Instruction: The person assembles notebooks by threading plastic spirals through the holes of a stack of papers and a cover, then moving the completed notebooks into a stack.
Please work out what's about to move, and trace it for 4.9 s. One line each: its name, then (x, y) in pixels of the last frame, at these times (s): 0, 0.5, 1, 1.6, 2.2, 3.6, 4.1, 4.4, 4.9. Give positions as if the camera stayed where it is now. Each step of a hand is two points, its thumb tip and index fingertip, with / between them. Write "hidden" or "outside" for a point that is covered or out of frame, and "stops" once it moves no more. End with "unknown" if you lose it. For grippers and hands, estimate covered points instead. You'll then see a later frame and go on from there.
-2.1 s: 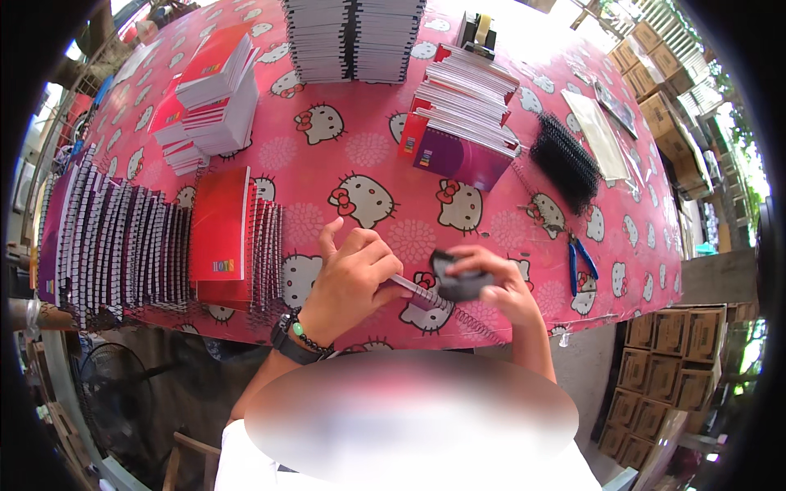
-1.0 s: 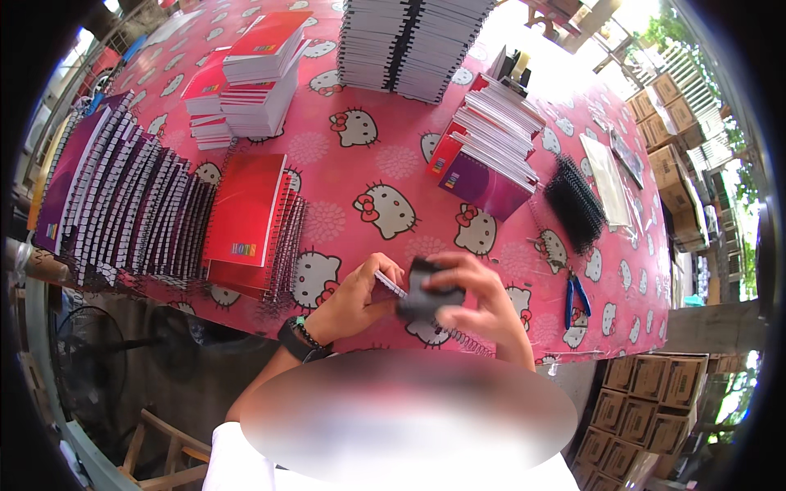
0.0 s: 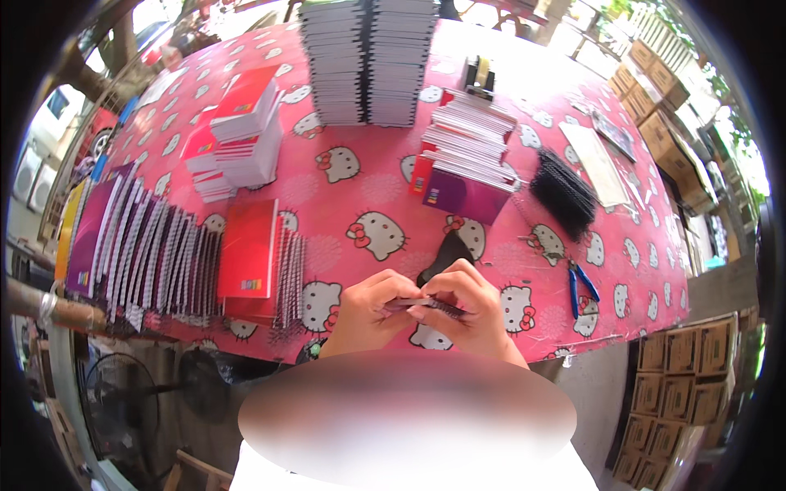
purple notebook: (418, 307) (411, 294) (51, 252) (93, 223) stops
purple notebook: (464, 196) (464, 196) (464, 196) (459, 195) (442, 208) (421, 218) (421, 212) (432, 212) (403, 252)
black plastic spiral: (432, 304) (197, 271) (62, 235) hidden hidden hidden hidden hidden hidden
left hand: (421, 310)/(419, 295) (411, 302)/(392, 275) unknown
right hand: (412, 309)/(427, 290) (425, 296)/(423, 282) (470, 248)/(469, 231) (479, 192)/(484, 176) (463, 222)/(464, 208) (456, 213)/(449, 191) (466, 204)/(467, 186) (476, 201)/(485, 175) (487, 271)/(493, 250)

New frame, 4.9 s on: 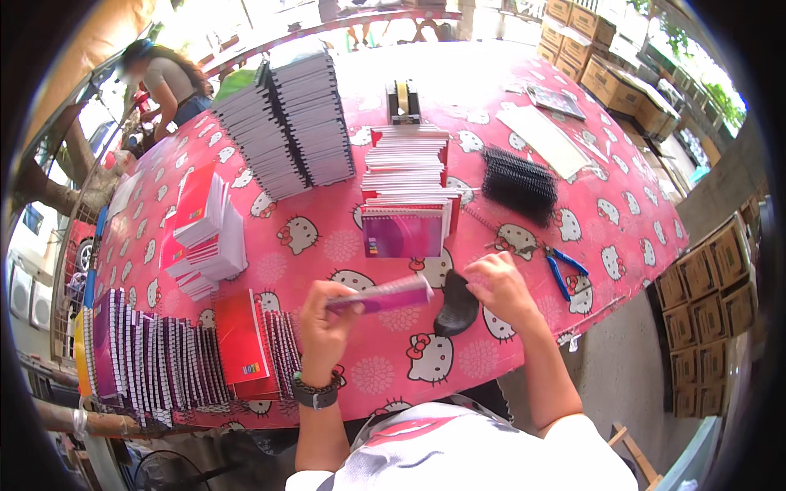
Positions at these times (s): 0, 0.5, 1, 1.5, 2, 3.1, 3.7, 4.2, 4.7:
black rubber pad: (457, 307) (457, 307) (457, 307) (457, 307) (457, 307) (461, 310) (447, 319) (433, 327) (427, 323)
purple notebook: (381, 297) (413, 326) (387, 317) (397, 296) (395, 302) (368, 314) (391, 326) stops
black plastic spiral: hidden hidden (534, 246) (465, 285) (456, 287) (465, 335) (465, 339) (466, 347) (449, 335)
left hand: (361, 306)/(346, 287) (397, 320)/(388, 291) (397, 322)/(409, 310) (399, 301)/(397, 292) (399, 305)/(394, 297) (421, 329)/(415, 312) (405, 333)/(397, 325) (406, 334)/(400, 322) (410, 330)/(403, 312)
right hand: (470, 287)/(469, 266) (413, 300)/(415, 289) (496, 224)/(495, 208) (452, 293)/(446, 277) (444, 289)/(433, 283) (465, 338)/(451, 291) (461, 328)/(435, 311) (433, 337)/(429, 307) (432, 328)/(424, 303)

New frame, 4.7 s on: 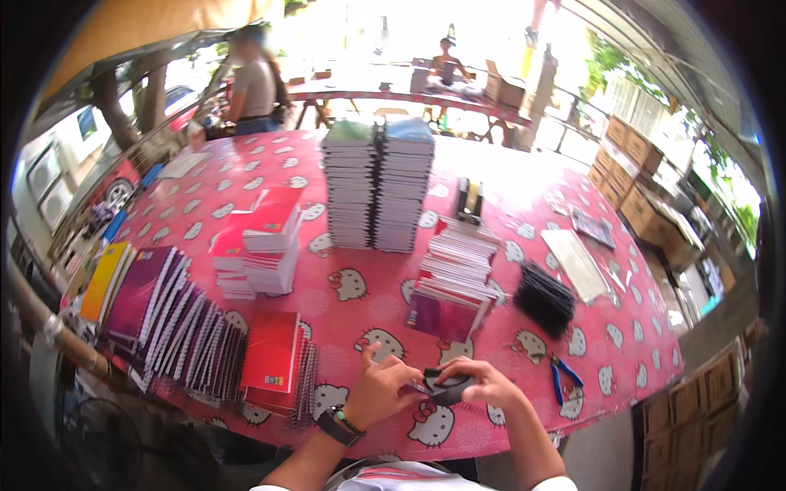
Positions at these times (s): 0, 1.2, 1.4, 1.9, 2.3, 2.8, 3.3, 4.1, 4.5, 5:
black rubber pad: (448, 387) (418, 370) (432, 354) (431, 348) stops
purple notebook: (405, 387) (406, 382) (417, 384) (420, 381) (418, 380) (420, 375) (410, 375) (415, 383) (405, 379) (293, 364)
black plastic spiral: (452, 406) (432, 391) (421, 374) (432, 371) (428, 365) (428, 361) (415, 361) hidden hidden hidden
left hand: (418, 396)/(418, 379) (387, 369)/(392, 350) (391, 371)/(394, 352) (407, 369)/(409, 358) (404, 358)/(408, 349) (406, 357)/(407, 347) (402, 361)/(403, 351) (407, 369)/(408, 359) (401, 373)/(393, 367) (225, 342)/(215, 318)
right hand: (441, 397)/(437, 376) (432, 369)/(422, 355) (425, 360)/(432, 336) (427, 378)/(423, 355) (427, 366)/(429, 345) (426, 364)/(427, 346) (418, 369)/(419, 348) (406, 372)/(423, 364) (407, 368)/(409, 363) (403, 360)/(413, 320)

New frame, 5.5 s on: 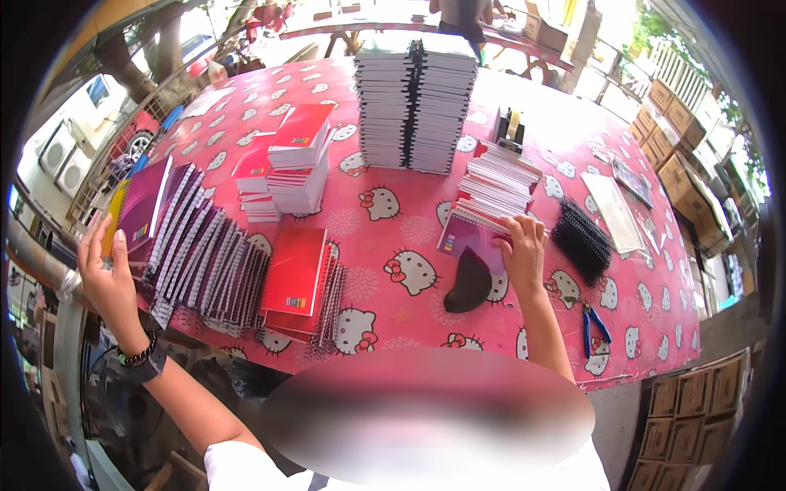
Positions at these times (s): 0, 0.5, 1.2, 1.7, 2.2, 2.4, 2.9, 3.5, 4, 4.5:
purple notebook: (474, 238) (484, 234) (453, 321) (443, 323) (444, 312) (446, 303) (445, 308) (450, 310) (445, 313) (442, 316)
black plastic spiral: hidden hidden hidden hidden (557, 276) (556, 278) (573, 258) (503, 314) (505, 320) (495, 324)
left hand: (120, 232)/(115, 220) (272, 304)/(228, 264) (427, 331)/(447, 304) (442, 331)/(458, 317) (438, 320)/(458, 311) (435, 310)/(454, 300) (440, 315)/(457, 306) (443, 314)/(457, 301) (452, 320)/(455, 309) (451, 322)/(453, 312)
right hand: (500, 240)/(504, 220) (502, 257)/(508, 248) (468, 293)/(470, 287) (568, 253)/(576, 243) (553, 261)/(564, 253) (543, 275)/(553, 266) (577, 265)/(583, 258) (496, 313)/(504, 281) (489, 323)/(491, 305) (480, 332)/(479, 319)

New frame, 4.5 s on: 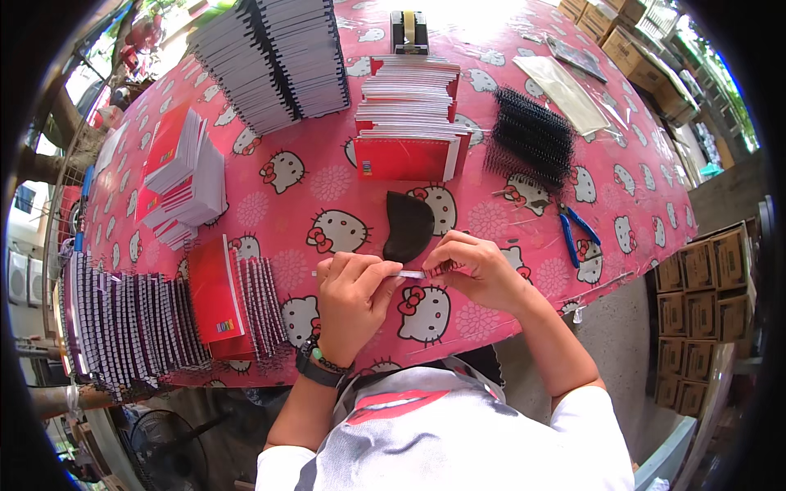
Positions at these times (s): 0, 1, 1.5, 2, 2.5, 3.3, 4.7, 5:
black rubber pad: (409, 225) (409, 225) (424, 226) (435, 284) (417, 271) (400, 251) hidden (396, 237)
purple notebook: (387, 275) (375, 275) (373, 284) (380, 280) (360, 272) (385, 277) (309, 320) (190, 377)
black plastic spiral: (452, 265) (475, 294) (466, 305) (468, 308) (437, 304) (416, 286) (308, 285) (183, 372)
left hand: (399, 278)/(395, 268) (427, 294)/(425, 280) (421, 295)/(416, 280) (393, 287)/(387, 278) (373, 276)/(340, 237) (354, 266)/(355, 243) (303, 282)/(291, 280) (204, 337)/(171, 319)
right hand: (438, 278)/(429, 266) (422, 249)/(401, 213) (425, 256)/(422, 222) (447, 292)/(434, 264) (428, 282)/(422, 256) (413, 269)/(394, 252) (302, 296)/(302, 267) (209, 350)/(185, 328)

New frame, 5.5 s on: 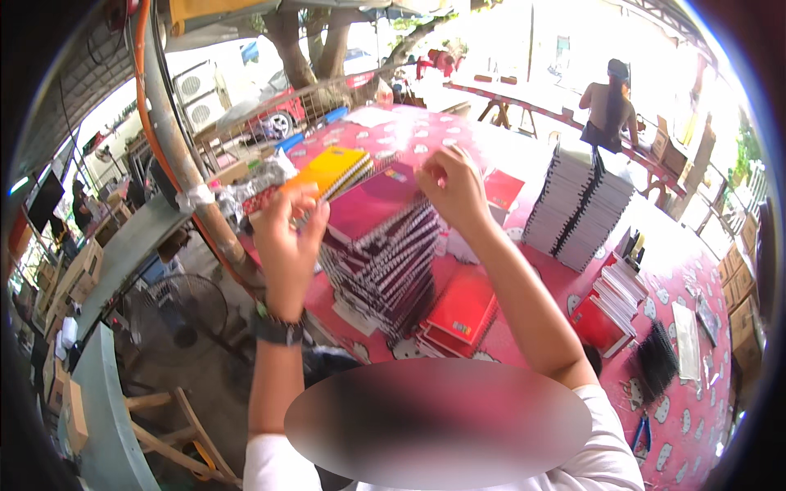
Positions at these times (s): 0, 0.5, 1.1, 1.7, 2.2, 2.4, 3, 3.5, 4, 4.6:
black rubber pad: (592, 360) (592, 360) (592, 360) (592, 360) (592, 360) (592, 360) (580, 359) (581, 369) (553, 357) (538, 355)
purple notebook: (372, 201) (395, 208) (370, 204) stops
black plastic spiral: (362, 178) (419, 217) (392, 216) stops
stack of red spiral notebooks: (462, 312) (462, 312) (462, 312) (462, 312) (462, 312) (462, 312) (461, 307) (449, 320) (447, 318) (460, 318)
left hand: (320, 210)/(308, 187) (366, 247)/(379, 213) (344, 246)/(355, 206) (258, 248)/(242, 239) (296, 268)/(289, 252) (276, 259)/(264, 245) (479, 349)/(485, 323) (430, 324)/(419, 300) (405, 311)/(420, 307) (304, 311)/(294, 299)
right hand: (423, 167)/(432, 167) (447, 162)/(428, 176) (442, 181)/(453, 166) (538, 222)/(541, 208) (598, 340)/(600, 333) (593, 364)/(595, 359) (571, 383)/(583, 360) (574, 370)/(583, 359) (490, 286)/(483, 289) (532, 359)/(539, 335)

